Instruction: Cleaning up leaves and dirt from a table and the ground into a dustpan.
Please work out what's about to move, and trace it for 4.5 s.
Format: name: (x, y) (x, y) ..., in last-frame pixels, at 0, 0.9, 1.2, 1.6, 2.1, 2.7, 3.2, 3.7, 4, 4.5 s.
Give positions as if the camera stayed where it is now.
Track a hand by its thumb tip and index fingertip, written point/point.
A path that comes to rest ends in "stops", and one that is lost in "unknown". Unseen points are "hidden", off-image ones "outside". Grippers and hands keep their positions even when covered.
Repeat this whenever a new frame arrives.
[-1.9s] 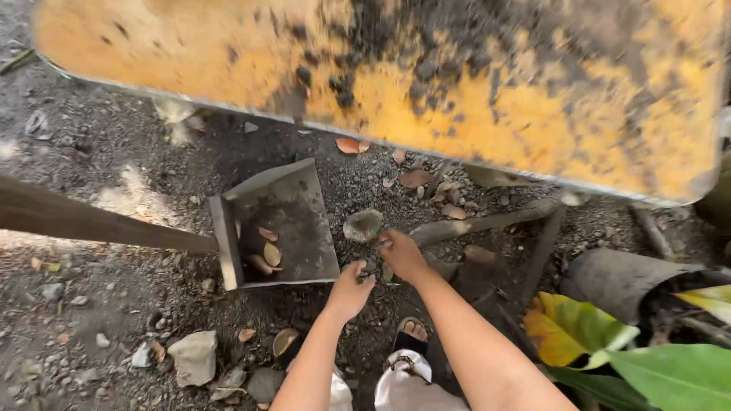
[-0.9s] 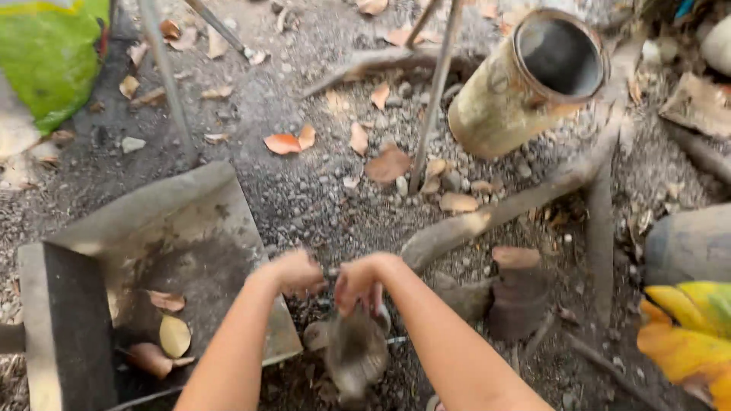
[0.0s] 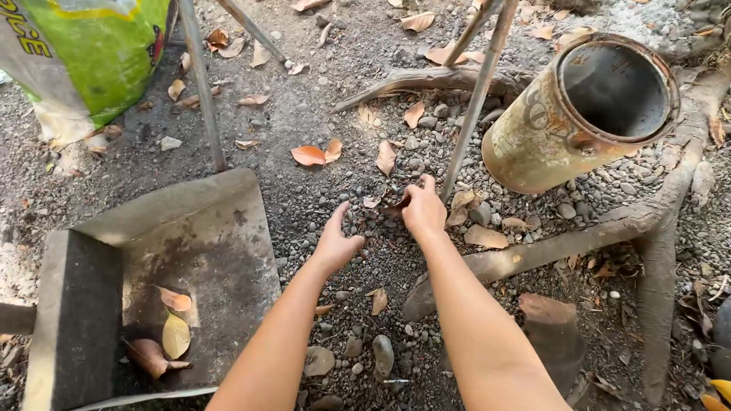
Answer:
large brown oval leaf: (399, 203) (208, 321) stops
crumpled tan leaf: (460, 205) (460, 205) (460, 205) (453, 217) (174, 297) (207, 280) stops
small pale dry leaf: (371, 202) (371, 202) (371, 202) (371, 202) (371, 202) (374, 196) (240, 275) stops
bright orange leaf pair: (315, 153) (315, 153) (315, 153) (315, 153) (315, 153) (315, 153) (315, 153) (315, 153) (315, 153) (347, 146)
pale peach leaf: (386, 158) (386, 158) (386, 158) (386, 158) (386, 158) (386, 158) (386, 158) (386, 158) (386, 158) (384, 141)
left hand: (360, 240)/(346, 203) (407, 250)/(410, 228) (466, 250)/(472, 227) (442, 237)/(438, 229) (177, 302)/(173, 294) (348, 240)/(345, 220) (220, 207)/(225, 207) (337, 208)/(329, 176) (365, 176)/(353, 153) (366, 175)/(352, 164)
right hand: (405, 210)/(407, 196) (446, 216)/(454, 204) (509, 245)/(517, 221) (491, 208)/(494, 202) (201, 295)/(199, 296) (371, 209)/(367, 198) (254, 281)/(239, 274) (372, 183)/(379, 166) (386, 187)/(391, 163) (386, 189)/(393, 167)

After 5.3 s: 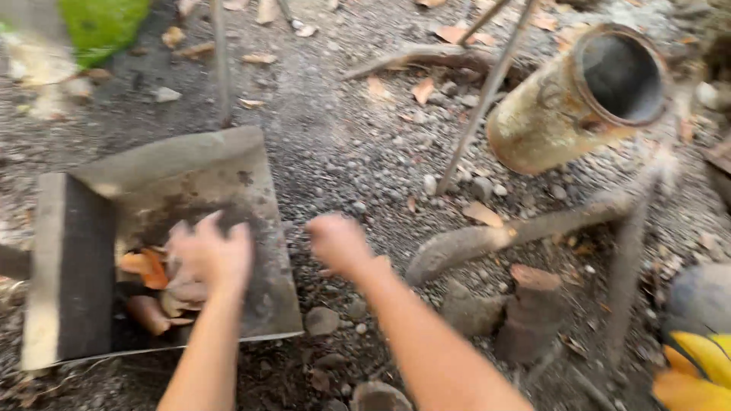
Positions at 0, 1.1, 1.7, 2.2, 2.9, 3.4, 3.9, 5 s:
small torn tan leaf: hidden (264, 249) (243, 257) stops
salmon-colored dry leaf: (423, 90) (423, 90) (423, 90) (423, 90) (407, 82) (256, 225) (196, 284) (196, 284)
left hand: (242, 232)/(220, 221) (235, 247)/(238, 237) (300, 248)/(291, 231) (362, 170)/(351, 139) (334, 168)/(320, 142) (243, 188)/(246, 178) (386, 203)/(386, 194) (391, 228)/(392, 207)
right hand: (315, 240)/(305, 235) (258, 237)/(261, 225) (306, 238)/(307, 230) (385, 139)/(387, 131) (397, 103)/(403, 94) (260, 228)/(245, 223) (434, 198)/(431, 191) (414, 205)/(411, 203)

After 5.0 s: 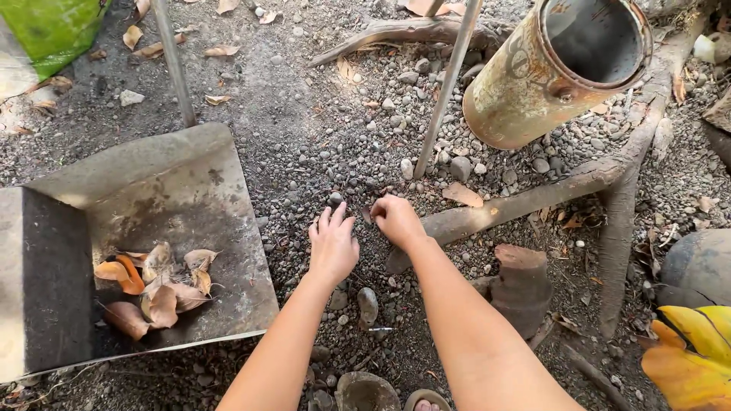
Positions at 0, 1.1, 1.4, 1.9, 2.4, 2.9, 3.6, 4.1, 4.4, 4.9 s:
left hand: (352, 242)/(352, 219) (337, 230)/(335, 226) (296, 231)/(299, 230) (168, 257)/(163, 247) (305, 227)/(306, 209) (250, 242)/(249, 237) (173, 252)/(162, 239) (271, 227)/(263, 215) (245, 251)/(229, 235) outside
right hand: (379, 214)/(376, 211) (347, 231)/(349, 224) (324, 226)/(325, 222) (225, 262)/(223, 250) (323, 224)/(329, 221) (292, 266)/(284, 261) (199, 269)/(198, 261) (310, 202)/(311, 196) (274, 234)/(275, 227) outside

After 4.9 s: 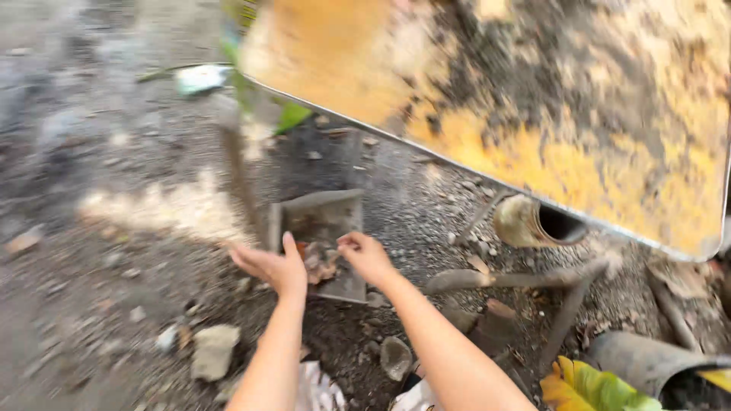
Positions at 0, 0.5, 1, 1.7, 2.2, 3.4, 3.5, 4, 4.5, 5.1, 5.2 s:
metal dustpan with long wooden handle: (320, 240) (322, 252) (276, 256) (150, 182) (175, 51) outside outside outside outside outside outside
orange and green rice sack: (257, 80) (257, 80) (257, 80) (257, 80) (257, 80) (307, 23) (288, 21) outside outside stops
left hand: (292, 233)/(242, 234) (271, 237)/(263, 227) outside unknown
right hand: (341, 248)/(341, 241) (325, 241)/(328, 225) (129, 251)/(157, 226) outside outside unknown

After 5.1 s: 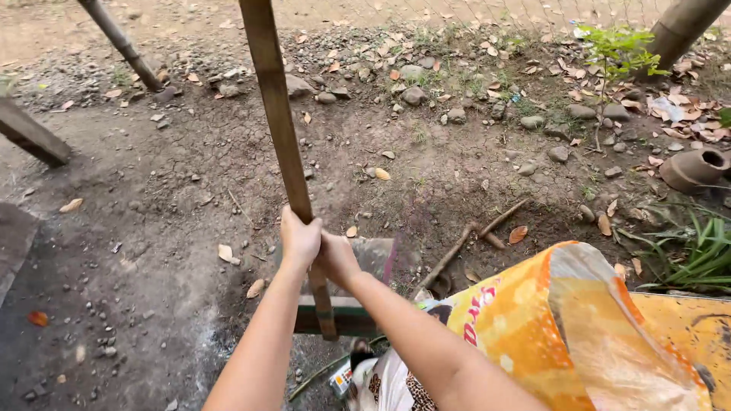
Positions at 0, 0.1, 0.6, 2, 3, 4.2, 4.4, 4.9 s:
metal dustpan with long wooden handle: (348, 285) (331, 280) (344, 239) (369, 235) (411, 196) (490, 178) stops
yellow-orange oval leaf: (380, 174) (380, 174) (380, 174) (409, 220) (462, 187) stops
left hand: (319, 216)/(302, 210) (319, 216)/(306, 209) (318, 205)/(316, 196) (321, 190)/(316, 183) (401, 136)/(405, 129) (490, 139)/(480, 128) (489, 183)/(487, 183) (512, 229)/(516, 232)
right hand: (313, 251)/(313, 241) (315, 248)/(315, 240) (385, 228)/(392, 231) (403, 228)/(405, 227) (415, 194)/(419, 191) (507, 179)/(508, 183) (510, 192)/(510, 196) (511, 268)/(513, 270)

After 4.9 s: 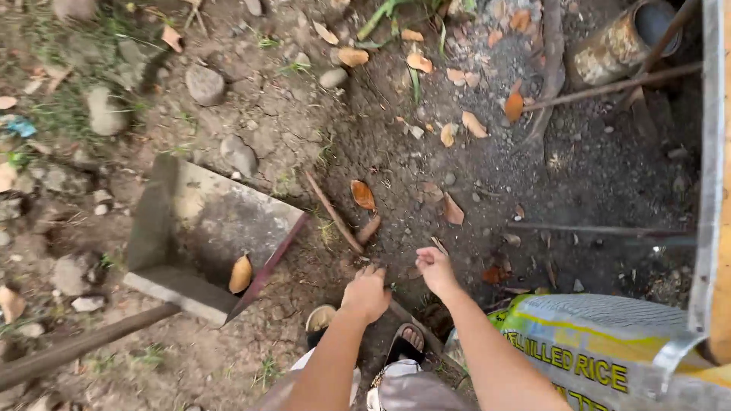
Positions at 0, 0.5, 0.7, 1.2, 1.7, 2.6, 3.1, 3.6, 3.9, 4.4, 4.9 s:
small dull brown leaf: (413, 272) (421, 252) (423, 247) (252, 176) (243, 256) (243, 256) (243, 256) (243, 256) (243, 256) (243, 256) hidden
glossy orange-brown leaf: (362, 195) (362, 195) (362, 195) (362, 195) (362, 195) (362, 185) (298, 168) (200, 273) hidden hidden hidden
flat mottled brown leaf: (431, 191) (431, 191) (431, 191) (431, 191) (431, 191) (423, 178) (308, 171) (190, 253) (198, 254) (211, 254) hidden
pointed reddish-brown leaf: (452, 209) (452, 209) (452, 209) (452, 209) (452, 209) (452, 209) (452, 209) (452, 209) (452, 209) (441, 198) (432, 189)
left hand: (387, 290)/(381, 270) (412, 250)/(414, 232) (419, 244)/(420, 229) (369, 204)/(346, 186) (351, 197)/(359, 174) (354, 192)/(353, 185) (290, 172)/(283, 156) (187, 263)/(151, 245) (239, 231)/(221, 209) (403, 203)/(401, 181) (412, 214)/(417, 198)
right hand: (417, 260)/(416, 252) (424, 237)/(443, 236) (419, 231)/(428, 231) (282, 182)/(278, 175) (363, 169)/(360, 165) (405, 188)/(402, 186) (306, 164)/(297, 145) (195, 252)/(180, 248) (244, 202)/(235, 197) (427, 203)/(432, 189) (431, 214)/(431, 201)

